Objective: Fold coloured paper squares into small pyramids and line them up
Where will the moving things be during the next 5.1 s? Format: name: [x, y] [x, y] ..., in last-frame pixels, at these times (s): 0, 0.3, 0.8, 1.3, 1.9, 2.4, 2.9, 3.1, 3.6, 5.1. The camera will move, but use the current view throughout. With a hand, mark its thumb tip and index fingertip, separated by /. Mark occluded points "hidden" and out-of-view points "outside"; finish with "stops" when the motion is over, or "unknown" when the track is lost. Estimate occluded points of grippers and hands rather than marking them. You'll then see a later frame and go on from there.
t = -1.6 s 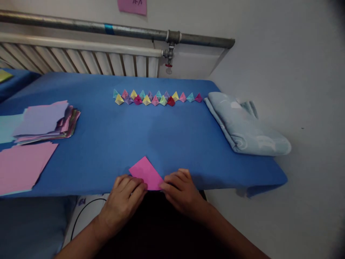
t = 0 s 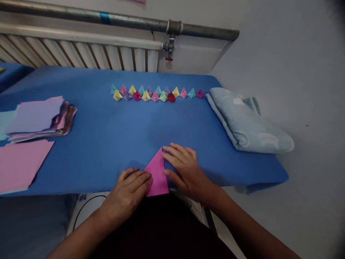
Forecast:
magenta folded paper: [157, 176] [155, 174] [161, 167] [160, 162] [160, 160] [160, 160] [160, 160] [160, 160] [160, 159] [155, 162]
left hand: [146, 186]/[155, 181] [142, 188]/[153, 181] [152, 180]/[160, 175] [154, 174]/[159, 171] [158, 166]/[159, 167] [159, 163]/[158, 167] [158, 163]/[156, 168] [158, 162]/[155, 168] [159, 169]/[167, 168] [146, 183]/[153, 175]
right hand: [165, 169]/[160, 155] [164, 193]/[158, 190] [175, 180]/[170, 177] [177, 172]/[173, 171] [177, 167]/[176, 170] [178, 168]/[178, 171] [178, 168]/[178, 171] [179, 168]/[179, 171] [185, 167]/[180, 164] [155, 195]/[157, 173]

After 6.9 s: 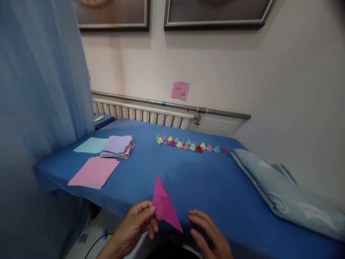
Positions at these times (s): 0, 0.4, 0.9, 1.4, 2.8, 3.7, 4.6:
magenta folded paper: [164, 206] [168, 224] [171, 231] [177, 214] [176, 200] [172, 208] [174, 224]
left hand: [160, 210]/[159, 219] [159, 218]/[158, 231] [159, 225]/[158, 237] [170, 213]/[172, 207] [169, 200]/[171, 186] [167, 195]/[164, 188] [173, 219]/[171, 203]
right hand: [194, 239]/[188, 224] [176, 214]/[167, 205] [175, 223]/[166, 210] [176, 212]/[173, 213] [178, 197]/[172, 191] [179, 203]/[170, 199] [182, 209]/[178, 208]

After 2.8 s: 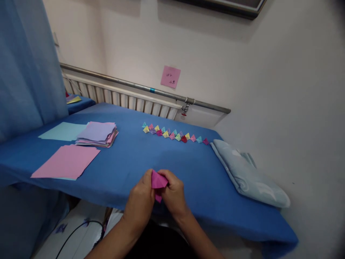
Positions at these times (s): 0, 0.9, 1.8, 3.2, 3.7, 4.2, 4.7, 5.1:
magenta folded paper: [158, 183] [154, 191] [155, 206] [156, 205] [156, 204] [153, 202] [151, 206] [151, 207]
left hand: [151, 183]/[154, 170] [149, 179]/[147, 172] [154, 201]/[153, 187] [148, 201]/[151, 204] [148, 194]/[150, 202] [142, 196]/[143, 201] [144, 194]/[147, 193] [145, 192]/[145, 199]
right hand: [160, 180]/[155, 175] [161, 185]/[152, 182] [163, 192]/[160, 191] [165, 188]/[163, 194] [166, 189]/[160, 181] [156, 202]/[154, 194] [158, 197]/[153, 203] [158, 195]/[154, 203]

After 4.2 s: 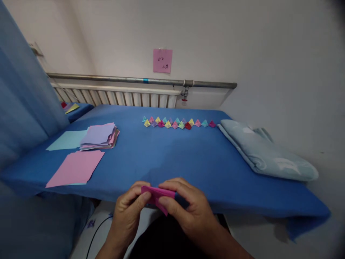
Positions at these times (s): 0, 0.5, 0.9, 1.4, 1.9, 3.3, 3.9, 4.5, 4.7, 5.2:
magenta folded paper: [159, 198] [157, 202] [158, 203] [159, 197] [161, 185] [165, 187] [167, 181] [166, 186] stops
left hand: [148, 192]/[150, 197] [149, 191]/[152, 189] [150, 189]/[151, 195] [154, 182]/[152, 191] [154, 180]/[153, 175] [160, 194]/[167, 181] [162, 188]/[169, 181] [167, 196]/[169, 185] [164, 195]/[166, 187] [164, 195]/[166, 186]
right hand: [161, 198]/[158, 190] [163, 193]/[159, 199] [163, 190]/[160, 199] [159, 196]/[156, 192] [167, 186]/[164, 176] [175, 206]/[163, 190] [180, 198]/[175, 183] [172, 191]/[173, 173] [175, 198]/[177, 177] [178, 205]/[176, 190]

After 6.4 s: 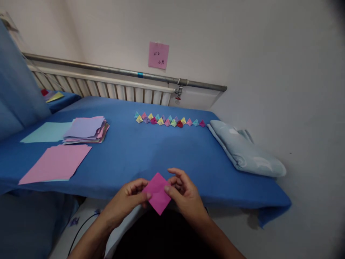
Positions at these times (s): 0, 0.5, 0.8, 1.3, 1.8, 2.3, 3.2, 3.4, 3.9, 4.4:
magenta folded paper: [158, 193] [154, 186] [151, 184] [149, 183] [153, 184] stops
left hand: [153, 193]/[155, 190] [150, 173]/[155, 172] [153, 169]/[159, 169] [137, 180]/[146, 180] [146, 189]/[152, 183] [146, 186]/[150, 183] [147, 177]/[147, 180] [147, 177]/[146, 180] stops
right hand: [166, 186]/[167, 172] [170, 185]/[156, 178] [162, 186]/[150, 181] [157, 192]/[149, 183] [160, 193]/[156, 181] [161, 183]/[157, 182] [163, 178]/[165, 182] stops

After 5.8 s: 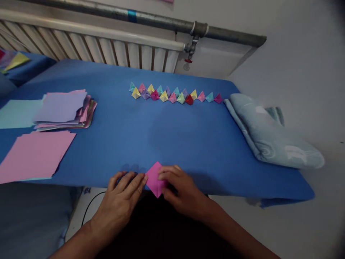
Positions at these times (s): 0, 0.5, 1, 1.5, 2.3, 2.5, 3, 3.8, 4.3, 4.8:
left hand: [133, 190]/[149, 179] [140, 185]/[152, 177] [150, 183]/[155, 183] [158, 178]/[162, 177] [159, 176]/[162, 175] [159, 174]/[162, 176] [160, 169]/[161, 176] [157, 169]/[157, 175] [159, 172]/[163, 166] [160, 173]/[161, 167]
right hand: [164, 187]/[155, 183] [163, 191]/[158, 186] [166, 189]/[161, 186] [173, 182]/[167, 177] [174, 177]/[170, 178] [174, 175]/[170, 178] [173, 173]/[171, 177] stops

